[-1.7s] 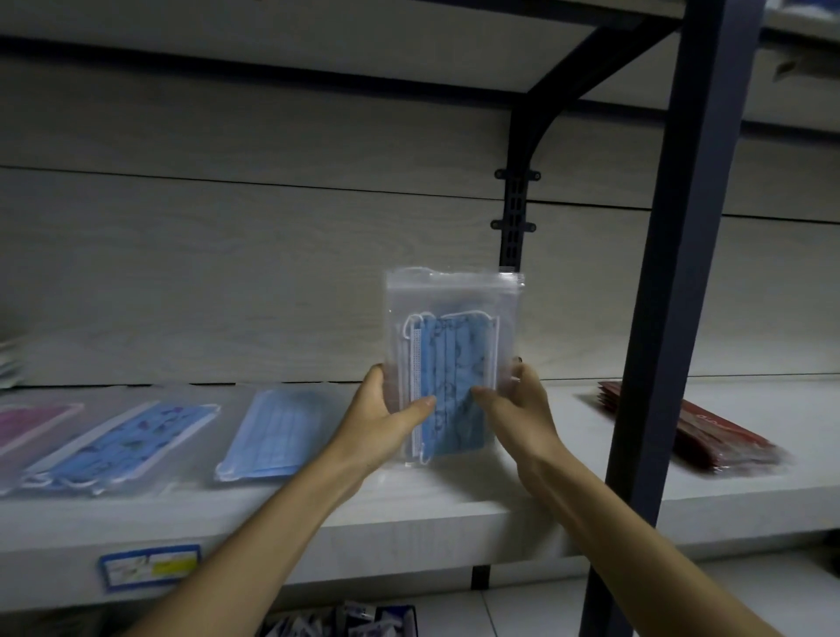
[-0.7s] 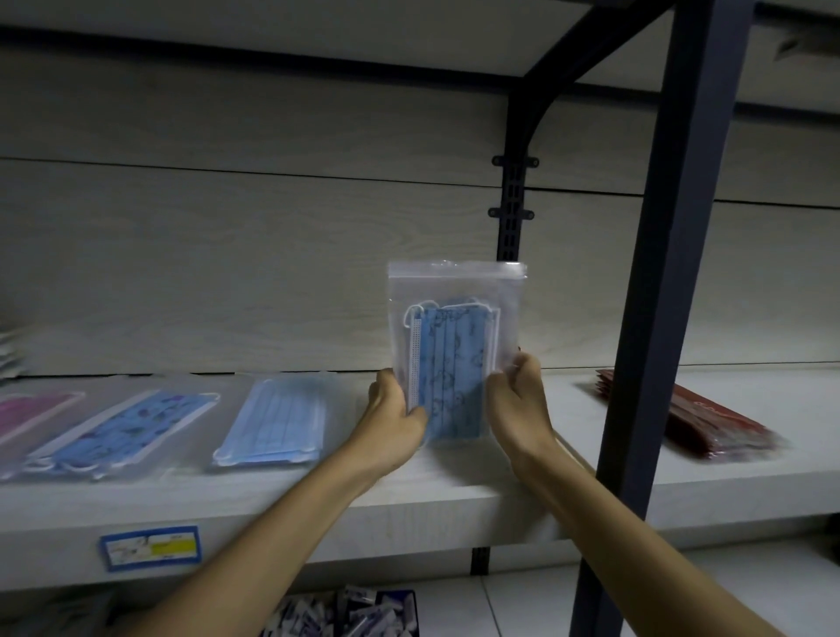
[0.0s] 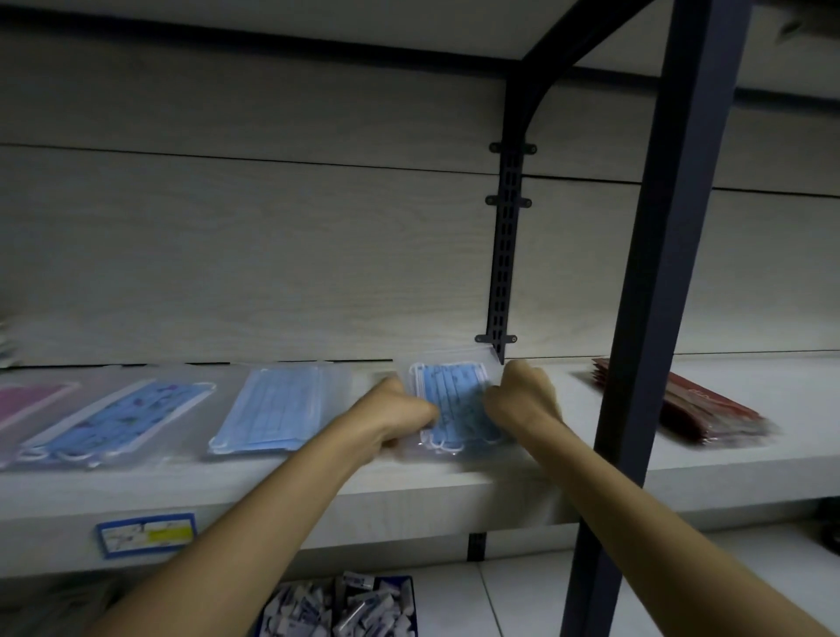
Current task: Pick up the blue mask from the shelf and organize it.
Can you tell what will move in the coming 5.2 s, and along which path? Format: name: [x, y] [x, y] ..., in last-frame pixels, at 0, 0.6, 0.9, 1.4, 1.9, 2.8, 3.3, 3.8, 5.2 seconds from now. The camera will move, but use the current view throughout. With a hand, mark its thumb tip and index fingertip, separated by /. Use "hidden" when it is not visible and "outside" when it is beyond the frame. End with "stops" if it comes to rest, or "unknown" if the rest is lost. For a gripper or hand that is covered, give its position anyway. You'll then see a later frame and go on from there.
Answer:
bagged plain light blue masks: [274, 410] [274, 410] [274, 410] [274, 410] [251, 403] [276, 311] [270, 328] [268, 312] [278, 332]
left hand: [431, 417]/[429, 411] [400, 383]/[381, 360] [295, 392]/[287, 374] [213, 386]/[221, 382] [227, 407]/[233, 413] [275, 336]/[251, 309] [272, 336]/[254, 306] [264, 327]/[250, 299] [281, 338]/[272, 311]
right hand: [494, 386]/[506, 381] [467, 360]/[467, 351] [384, 364]/[389, 351] [319, 393]/[339, 391] [270, 395]/[304, 397] [302, 330]/[322, 304] [309, 332]/[336, 306] [314, 313]/[345, 287] [361, 317]/[364, 285]

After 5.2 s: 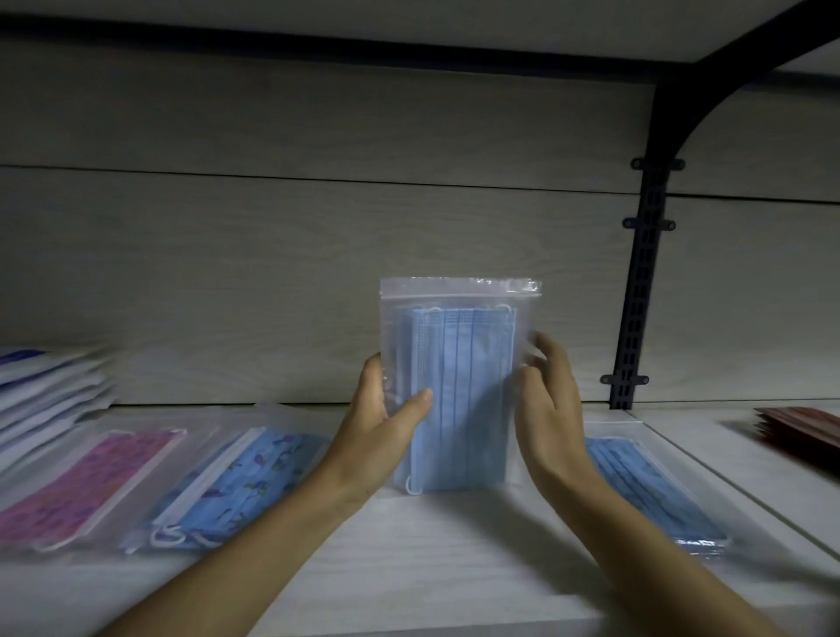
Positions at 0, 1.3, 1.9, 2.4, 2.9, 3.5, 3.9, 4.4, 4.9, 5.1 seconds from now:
bagged plain light blue masks: [457, 391] [449, 378] [450, 432] [457, 488] [467, 496] [452, 492] stops
bagged blue cartoon-print masks: [239, 486] [239, 486] [239, 486] [239, 486] [239, 486] [239, 486] [239, 486] [239, 486] [220, 486] [218, 476]
left hand: [431, 391]/[417, 358] [408, 387]/[406, 361] [417, 431]/[406, 418] [420, 467]/[405, 457] [425, 467]/[405, 460] [414, 448]/[392, 428] [321, 447]/[318, 440] [168, 443]/[182, 437] [199, 473]/[192, 472] [193, 472]/[183, 484]
right hand: [522, 365]/[520, 327] [471, 379]/[497, 357] [466, 436]/[499, 422] [481, 482]/[512, 459] [495, 475]/[529, 472] [485, 427]/[501, 408] [416, 424]/[425, 407] [296, 442]/[323, 423] [265, 463]/[307, 456] [238, 460]/[276, 461]

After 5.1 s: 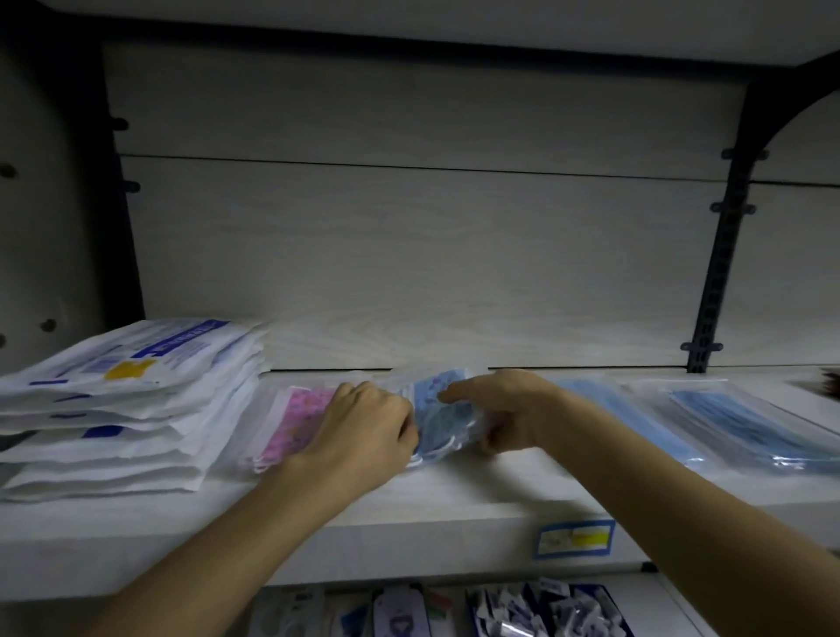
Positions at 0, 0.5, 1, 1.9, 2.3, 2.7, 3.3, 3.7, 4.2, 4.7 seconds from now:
bagged blue cartoon-print masks: [437, 414] [473, 341] [466, 331] [482, 357] [477, 356] [467, 356] [468, 354] [469, 355] [469, 355] [469, 367]
left hand: [414, 411]/[398, 422] [471, 340]/[404, 336] [447, 364]/[428, 324] [463, 366]/[444, 317] [448, 348]/[435, 305] [430, 359]/[425, 320] [426, 357]/[430, 318] [426, 350]/[422, 311] [415, 357]/[424, 340] [423, 363]/[423, 369]
right hand: [435, 405]/[452, 409] [486, 357]/[490, 337] [479, 350]/[485, 326] [507, 327]/[508, 297] [510, 324]/[507, 289] [504, 329]/[508, 291] [505, 331]/[508, 294] [506, 336]/[504, 301] [509, 335]/[509, 312] [513, 335]/[520, 305]

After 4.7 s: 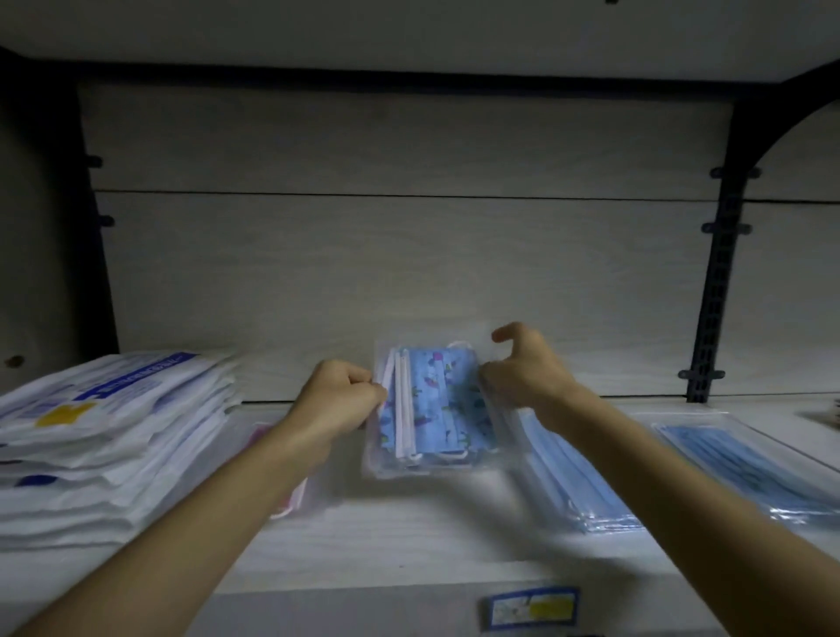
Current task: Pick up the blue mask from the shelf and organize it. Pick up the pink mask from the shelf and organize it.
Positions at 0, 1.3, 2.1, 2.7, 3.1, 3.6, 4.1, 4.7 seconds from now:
bagged blue cartoon-print masks: [437, 402] [428, 474] [424, 490] stops
bagged pink patterned masks: [273, 466] [273, 466] [273, 466] [273, 466] [269, 461] [266, 432] [303, 379] [289, 385]
left hand: [383, 400]/[384, 406] [388, 443]/[381, 460] [342, 398]/[352, 407] [258, 423]/[266, 421] [282, 458]/[285, 446] [274, 443]/[284, 427] [306, 377]/[292, 367] [276, 370]/[258, 352]
right hand: [483, 368]/[492, 335] [471, 424]/[465, 420] [450, 384]/[449, 399] [329, 392]/[345, 404] [295, 425]/[327, 422] [254, 422]/[269, 435] [333, 381]/[337, 354] [308, 362]/[356, 327]

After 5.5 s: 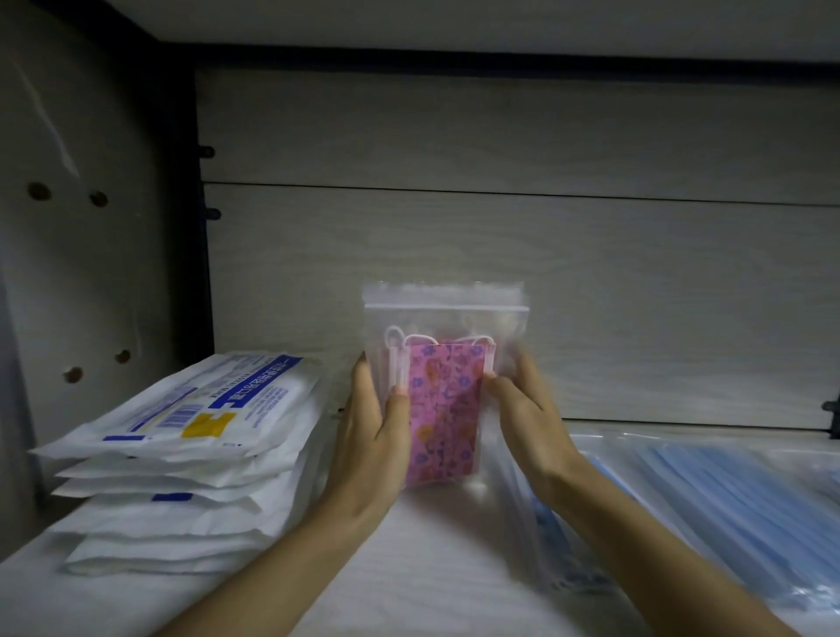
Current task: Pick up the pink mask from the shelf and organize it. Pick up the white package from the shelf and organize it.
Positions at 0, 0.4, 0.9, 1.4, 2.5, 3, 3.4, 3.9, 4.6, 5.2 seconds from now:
bagged pink patterned masks: [444, 402] [443, 401] [444, 399] [447, 377] [433, 515] [427, 511] stops
stack of white medical mask packages: [190, 457] [190, 457] [190, 457] [190, 457] [190, 457] [190, 457] [190, 457] [190, 457] [186, 427] [197, 375]
left hand: [401, 377]/[379, 336] [390, 399]/[374, 348] [392, 403]/[383, 392] [380, 353]/[361, 333] [391, 459]/[382, 449] [401, 402]/[390, 382] [229, 363]/[230, 356] [107, 356]/[100, 396] [164, 410]/[180, 425] [174, 429]/[180, 397]
right hand: [486, 378]/[471, 349] [493, 392]/[484, 358] [492, 377]/[495, 372] [500, 349]/[500, 348] [465, 454]/[491, 452] [451, 397]/[460, 385] [356, 383]/[370, 377] [278, 378]/[318, 411] [209, 405]/[247, 428] [191, 466]/[258, 375]

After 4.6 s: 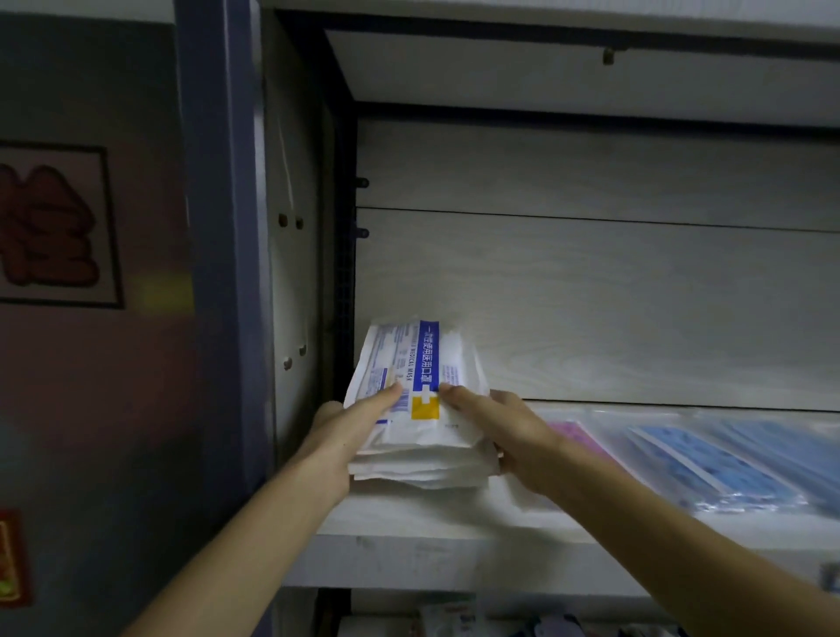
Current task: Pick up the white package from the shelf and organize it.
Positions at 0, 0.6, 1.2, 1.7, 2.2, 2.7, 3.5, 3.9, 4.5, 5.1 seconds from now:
stack of white medical mask packages: [420, 401] [433, 361] [440, 363] [444, 365] [450, 365] [448, 366] [446, 366] [448, 375] [448, 371] [457, 346]
left hand: [410, 387]/[397, 401] [427, 400]/[407, 379] [413, 386]/[399, 368] [427, 384]/[420, 376] [399, 355]/[418, 352] [406, 337]/[421, 343] [405, 348]/[422, 344] [414, 374]/[424, 371] [454, 394]/[427, 378] [445, 358]/[414, 354]
right hand: [440, 384]/[447, 404] [435, 427]/[461, 363] [470, 374]/[468, 351] [491, 361]/[475, 341] [520, 336]/[465, 346] [507, 331]/[464, 344] [518, 336]/[465, 345] [486, 347]/[476, 342] [478, 356]/[481, 339] [483, 323]/[486, 314]

